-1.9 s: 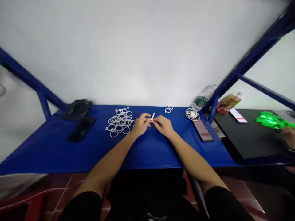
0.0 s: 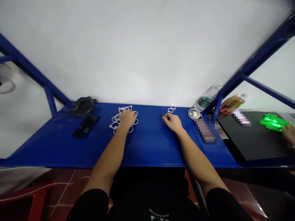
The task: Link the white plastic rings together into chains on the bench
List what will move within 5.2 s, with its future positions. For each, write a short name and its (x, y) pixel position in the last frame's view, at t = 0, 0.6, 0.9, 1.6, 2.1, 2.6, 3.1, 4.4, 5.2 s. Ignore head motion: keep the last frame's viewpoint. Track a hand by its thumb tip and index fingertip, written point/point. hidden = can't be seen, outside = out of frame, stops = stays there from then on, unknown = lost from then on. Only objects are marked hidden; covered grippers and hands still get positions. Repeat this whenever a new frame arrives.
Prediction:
white plastic ring: (166, 118) (173, 114) stops
white plastic ring: hidden (155, 118) (160, 120) (158, 120) (157, 121) (165, 116) (164, 113) stops
left hand: (136, 115)/(135, 116) (155, 122)/(155, 117) (156, 122)/(156, 117) (155, 121)/(156, 121) (155, 121)/(156, 123) (135, 111)/(133, 108) (133, 112)/(129, 113) (157, 121)/(157, 122) (141, 117)/(142, 112)
right hand: (164, 117)/(163, 118) (157, 121)/(157, 113) (160, 118)/(158, 117) (159, 119)/(157, 117) (157, 121)/(157, 123) (163, 117)/(162, 116) (161, 120)/(160, 118) (157, 122)/(158, 123) (157, 123)/(155, 120)

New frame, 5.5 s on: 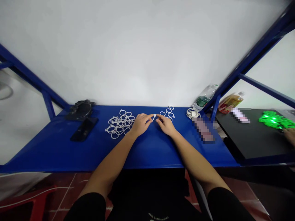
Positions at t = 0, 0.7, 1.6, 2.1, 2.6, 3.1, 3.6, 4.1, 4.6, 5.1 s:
white plastic ring: hidden hidden hidden (126, 113) (148, 115) (156, 124) (154, 124) (161, 115) hidden hidden
white plastic ring: hidden hidden hidden hidden hidden hidden hidden hidden (137, 120) (151, 123)
left hand: (151, 120)/(154, 116) (156, 121)/(156, 122) (130, 114)/(127, 114) (127, 114)/(127, 115) (149, 118)/(150, 118) (155, 128)/(156, 124) (153, 123)/(154, 123) (146, 118)/(146, 116) (137, 117)/(137, 119) (149, 120)/(152, 116)
right hand: (157, 120)/(155, 115) (156, 120)/(154, 121) (157, 124)/(154, 122) (157, 124)/(154, 122) (158, 119)/(155, 114) (157, 120)/(155, 120) (155, 123)/(155, 124) (162, 116)/(160, 116) (160, 118)/(158, 118) (152, 127)/(150, 122)

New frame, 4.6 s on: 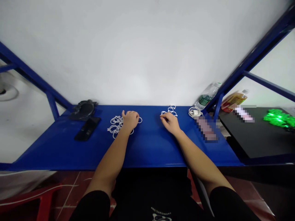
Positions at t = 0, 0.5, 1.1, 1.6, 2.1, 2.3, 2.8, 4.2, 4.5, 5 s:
white plastic ring: (139, 120) (153, 122) (157, 119) (157, 124) (164, 114) hidden hidden hidden hidden hidden
left hand: (139, 116)/(139, 118) (150, 119)/(153, 116) (156, 120)/(157, 120) (155, 121)/(156, 124) (133, 116)/(130, 114) (133, 117)/(130, 117) (134, 118)/(134, 117) (155, 120)/(157, 119) (156, 120)/(155, 117) (156, 121)/(156, 122)
right hand: (162, 118)/(160, 117) (154, 126)/(152, 121) (159, 120)/(155, 118) (158, 122)/(154, 122) (166, 113)/(165, 111) (160, 119)/(159, 117) (158, 121)/(156, 120) (156, 123)/(154, 119) (158, 121)/(155, 118) (157, 120)/(157, 122)

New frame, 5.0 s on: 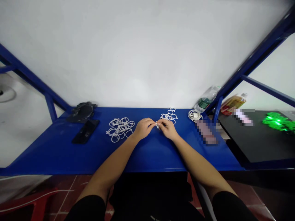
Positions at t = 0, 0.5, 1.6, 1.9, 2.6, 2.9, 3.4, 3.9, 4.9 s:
white plastic ring: (157, 125) (163, 117) hidden hidden hidden hidden hidden hidden hidden
white plastic ring: hidden hidden (149, 122) (153, 124) (161, 120) (169, 114) hidden hidden hidden
white plastic ring: hidden hidden hidden hidden hidden hidden (131, 116) (145, 116) (157, 128)
left hand: (156, 124)/(156, 125) (154, 123)/(155, 119) (147, 118)/(147, 120) (152, 121)/(153, 119) (149, 120)/(149, 117) (127, 116)/(125, 115) (128, 117)/(129, 118) (145, 117)/(146, 118) (157, 125)/(154, 124)
right hand: (157, 123)/(156, 125) (163, 119)/(161, 118) (157, 124)/(155, 119) (157, 124)/(155, 123) (163, 120)/(162, 120) (168, 115)/(169, 110) (159, 123)/(157, 121) (158, 124)/(156, 120) (157, 125)/(154, 126)

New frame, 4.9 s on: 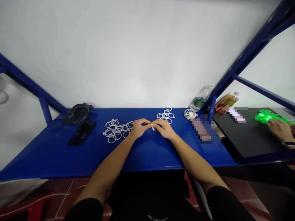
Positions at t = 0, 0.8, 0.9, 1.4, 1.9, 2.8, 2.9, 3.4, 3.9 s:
white plastic ring: (153, 127) (156, 125) (156, 125) (154, 123) (156, 122) hidden hidden hidden hidden
white plastic ring: hidden hidden hidden hidden (139, 121) (148, 121) (149, 121) (151, 123) (153, 125)
left hand: (153, 124)/(151, 124) (133, 119)/(131, 117) (134, 121)/(133, 120) (135, 123)/(133, 123) (142, 120)/(143, 121) (148, 121)/(149, 120) (149, 123)/(150, 122) (152, 123)/(153, 124) (151, 125)/(155, 118)
right hand: (153, 124)/(150, 126) (165, 115)/(164, 114) (161, 118)/(159, 117) (156, 125)/(154, 123) (156, 125)/(158, 124) (152, 125)/(149, 121) (152, 124)/(149, 123) (153, 124)/(151, 123) (153, 124)/(152, 123)

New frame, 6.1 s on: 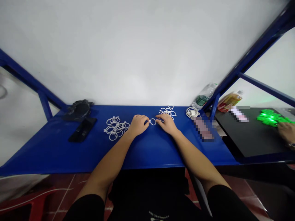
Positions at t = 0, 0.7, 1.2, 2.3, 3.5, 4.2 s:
white plastic ring: (153, 122) (154, 121) (162, 117) hidden hidden hidden
white plastic ring: hidden hidden hidden (149, 123) (164, 114) hidden
left hand: (149, 121)/(149, 122) (153, 120)/(153, 121) (127, 112)/(125, 110) (151, 119)/(151, 115) (129, 116)/(125, 115) (131, 119)/(131, 119)
right hand: (156, 120)/(155, 118) (155, 120)/(153, 118) (160, 118)/(159, 115) (153, 122)/(150, 120) (164, 114)/(162, 111) (154, 124)/(151, 123)

